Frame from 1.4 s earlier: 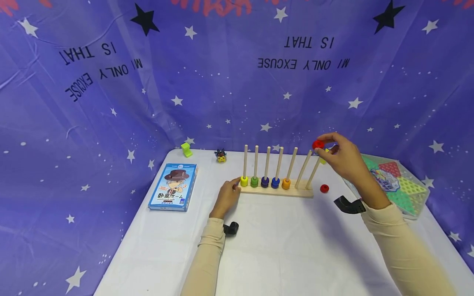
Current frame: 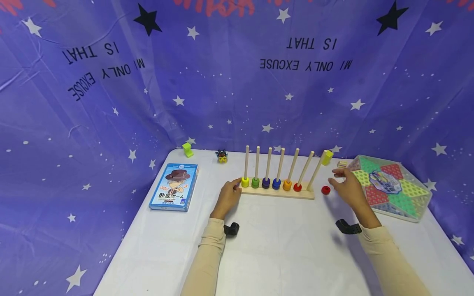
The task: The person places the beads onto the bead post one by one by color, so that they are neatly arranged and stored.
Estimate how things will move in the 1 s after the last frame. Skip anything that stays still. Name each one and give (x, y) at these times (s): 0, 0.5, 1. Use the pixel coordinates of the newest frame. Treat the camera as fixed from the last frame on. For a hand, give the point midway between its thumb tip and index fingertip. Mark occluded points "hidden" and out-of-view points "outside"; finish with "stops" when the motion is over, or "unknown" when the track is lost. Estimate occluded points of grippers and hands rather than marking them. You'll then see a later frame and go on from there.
red bead: (326, 190) (327, 187) (339, 143)
right hand: (332, 175) (326, 186) (336, 145)

